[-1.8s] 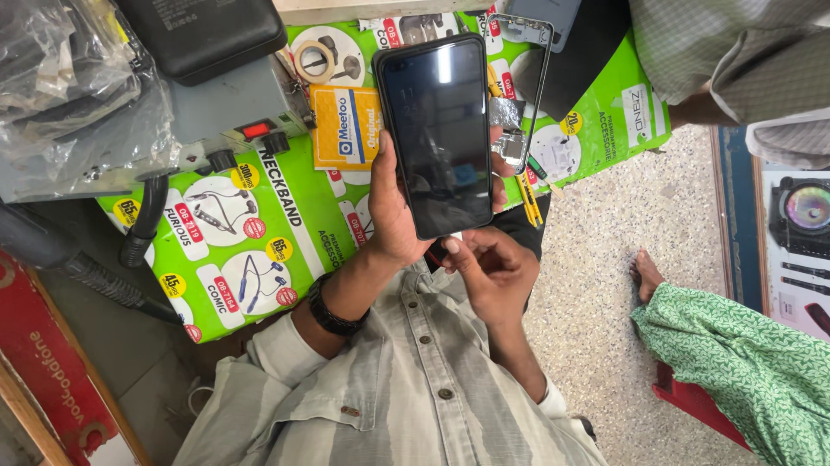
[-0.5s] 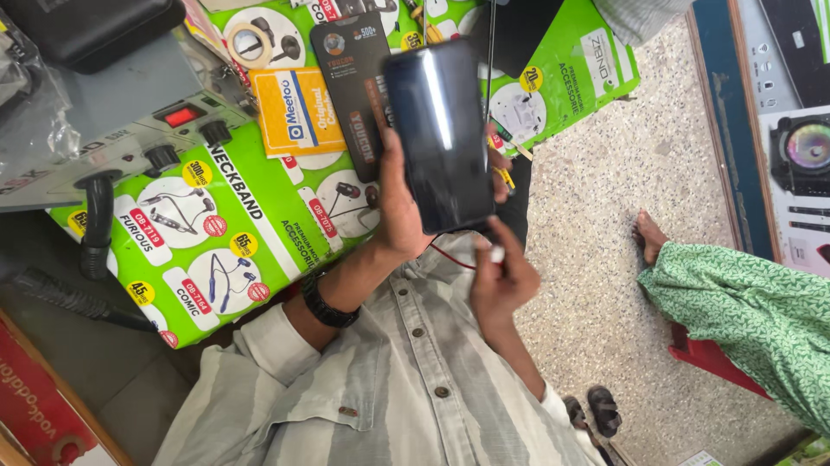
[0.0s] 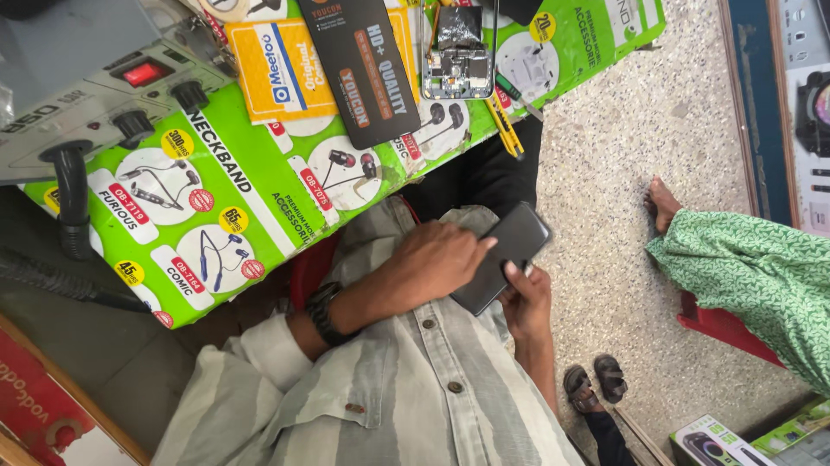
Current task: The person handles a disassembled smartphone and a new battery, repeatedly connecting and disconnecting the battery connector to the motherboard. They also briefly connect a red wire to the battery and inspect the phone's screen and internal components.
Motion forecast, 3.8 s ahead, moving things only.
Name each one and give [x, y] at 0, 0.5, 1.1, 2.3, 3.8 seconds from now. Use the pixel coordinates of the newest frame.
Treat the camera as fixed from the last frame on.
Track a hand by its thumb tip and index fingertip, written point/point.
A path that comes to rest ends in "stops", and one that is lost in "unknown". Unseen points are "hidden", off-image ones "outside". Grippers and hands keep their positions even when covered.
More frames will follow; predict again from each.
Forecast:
black smartphone: [503, 256] [409, 207] hidden hidden hidden
disassembled smartphone with printed screen film: [366, 67] [319, 36] [355, 2] outside outside
red charging cable with white plug: [527, 269] [393, 227] [386, 219] [398, 120] [396, 88]
left hand: [501, 242]/[469, 256] [408, 65]/outside [404, 51]/outside outside [324, 2]/outside
right hand: [510, 265]/[513, 279] [402, 168]/[395, 163] [385, 156]/[386, 130] outside outside

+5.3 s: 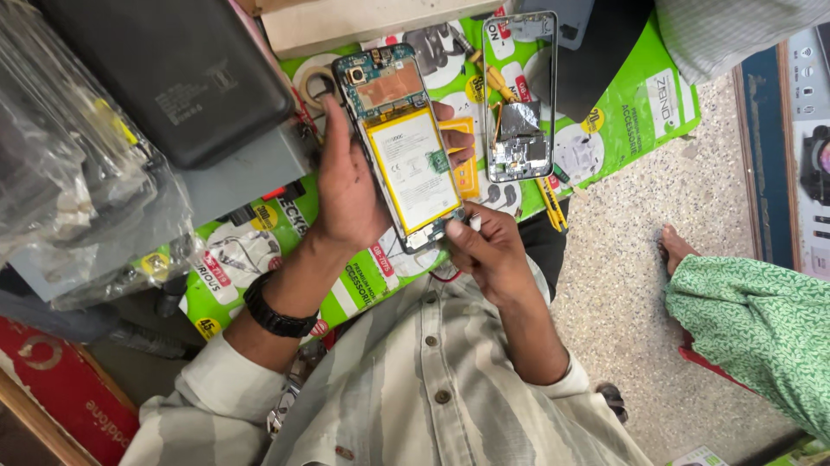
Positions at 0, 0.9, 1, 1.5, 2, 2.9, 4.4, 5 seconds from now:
disassembled smartphone with printed screen film: [399, 146] [379, 151] [378, 152] [383, 152] [392, 150] [420, 159] [446, 151] [445, 151]
red charging cable with white plug: [447, 278] [452, 283] [452, 286] [457, 286] [462, 287] [433, 291] [439, 290] [442, 291]
left hand: [324, 103]/[439, 106] [288, 143]/[409, 106] [292, 145]/[412, 107] [299, 143]/[420, 116] [319, 143]/[441, 135] [405, 137]/[419, 102] [393, 117]/[425, 91] [389, 115]/[425, 93]
right hand: [456, 223]/[443, 215] [455, 250]/[444, 233] [455, 251]/[443, 234] [452, 243]/[459, 193] [450, 247]/[466, 193] [432, 251]/[438, 185] [503, 194]/[433, 178] [504, 195]/[434, 178]

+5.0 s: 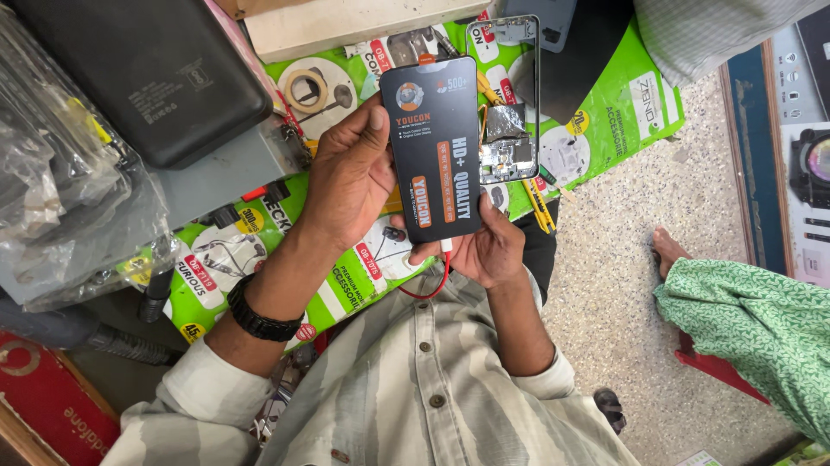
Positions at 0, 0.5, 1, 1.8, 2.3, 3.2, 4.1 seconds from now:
disassembled smartphone with printed screen film: [433, 150] [432, 150] [431, 152] [427, 151] [391, 166] [419, 151] [423, 151]
left hand: [375, 114]/[411, 92] [374, 115]/[409, 88] [373, 115]/[407, 89] [373, 110]/[404, 91] [392, 121]/[385, 105] [365, 106]/[406, 89] [373, 111]/[413, 101]
right hand: [493, 194]/[423, 179] [489, 194]/[420, 181] [489, 193]/[417, 183] [489, 194]/[419, 181] [442, 217]/[399, 204] [480, 188]/[416, 185] [483, 191]/[419, 185]

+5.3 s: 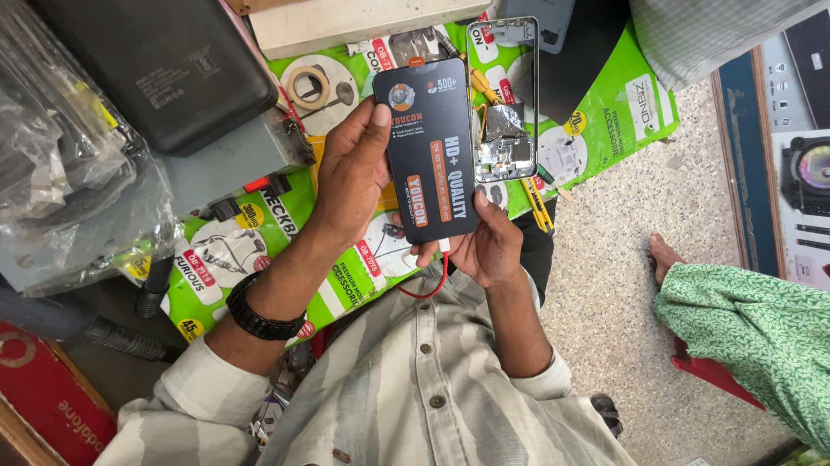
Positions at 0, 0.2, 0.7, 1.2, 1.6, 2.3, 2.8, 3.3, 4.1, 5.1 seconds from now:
disassembled smartphone with printed screen film: [427, 151] [426, 151] [425, 152] [426, 154] [427, 153] [426, 155] [426, 156] [437, 140] [451, 175] [389, 131]
red charging cable with white plug: [432, 291] [432, 293] [432, 292] [433, 295] [433, 297] [430, 298] [430, 296] [434, 290] [413, 292] [434, 250]
white phone battery with yellow edges: hidden hidden hidden hidden hidden hidden hidden hidden [442, 208] [406, 158]
left hand: [380, 107]/[419, 99] [379, 107]/[417, 99] [379, 109]/[417, 98] [380, 107]/[416, 101] [379, 110]/[415, 99] [379, 109]/[416, 91] [378, 110]/[416, 97] [414, 148]/[427, 104] [412, 167]/[481, 169] [351, 127]/[425, 91]
right hand: [486, 191]/[421, 186] [485, 192]/[421, 184] [485, 192]/[421, 184] [486, 193]/[422, 185] [485, 192]/[421, 184] [483, 193]/[419, 187] [484, 195]/[420, 189] [430, 236]/[447, 177] [490, 179]/[500, 160] [426, 244]/[434, 224]

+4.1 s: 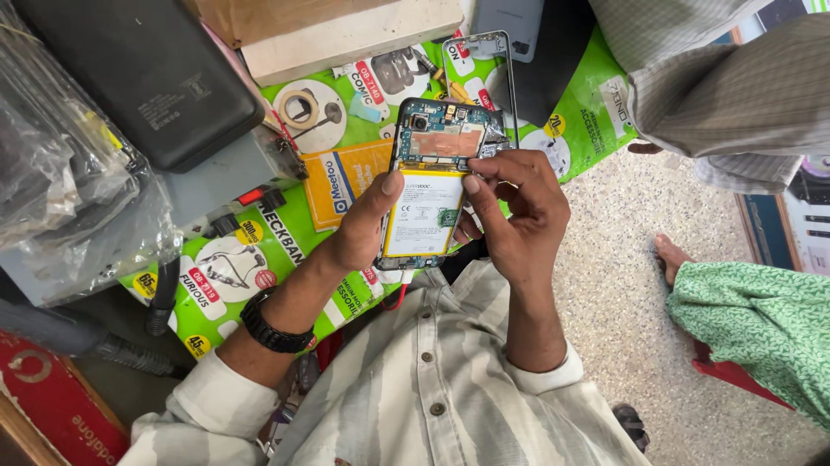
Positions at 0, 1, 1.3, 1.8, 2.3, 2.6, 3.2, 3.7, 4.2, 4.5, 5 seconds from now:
disassembled smartphone with printed screen film: [432, 181] [370, 144] [372, 146] [435, 188] [395, 179] [386, 164] [378, 175] [390, 182] [437, 206] [434, 212] [435, 214]
red charging cable with white plug: [401, 295] [422, 255] [442, 260] [474, 267] [474, 267] [474, 267] [474, 267] [474, 267] [474, 267] [474, 267] hidden
white phone battery with yellow edges: [425, 214] [388, 168] [393, 167] [432, 215] [414, 204] [431, 210] [505, 197] hidden hidden hidden hidden
left hand: [390, 175]/[461, 175] [332, 141]/[404, 105] [342, 136]/[404, 105] [392, 172]/[468, 173] [368, 170]/[432, 155] [371, 179]/[422, 147] [303, 132]/[420, 137] [317, 138]/[436, 151] [392, 164]/[476, 160] [401, 165]/[480, 176] [418, 179]/[469, 166]
right hand: [471, 184]/[479, 164] [417, 251]/[426, 232] [423, 240]/[434, 226] [486, 197]/[502, 175] [449, 192]/[456, 191] [487, 202]/[488, 202] [553, 186]/[552, 188] [479, 182]/[483, 173] [455, 191]/[463, 177] [451, 198]/[460, 182] [453, 191]/[460, 183]

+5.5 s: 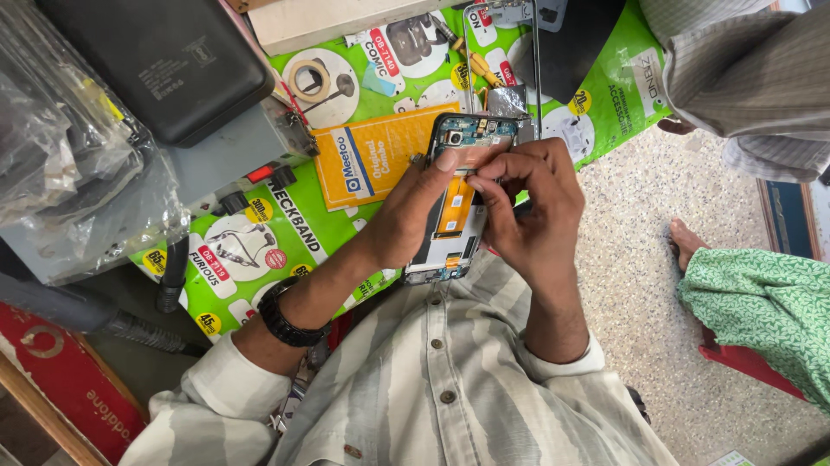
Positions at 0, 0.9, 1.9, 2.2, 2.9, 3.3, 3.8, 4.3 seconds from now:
disassembled smartphone with printed screen film: [458, 198] [450, 194] [421, 157] [418, 155] [420, 153] [432, 165] [460, 186] [476, 194]
left hand: [441, 152]/[496, 146] [434, 147]/[489, 144] [374, 113]/[456, 118] [367, 109]/[452, 107] [367, 109]/[455, 109] [384, 122]/[471, 130] [428, 158]/[489, 160] [452, 193]/[498, 145]
right hand: [476, 180]/[490, 170] [450, 179]/[471, 164] [450, 234]/[493, 237] [446, 251]/[474, 252] [436, 259]/[458, 264] [449, 274]/[471, 269] [469, 233]/[525, 221] [469, 204]/[503, 190]

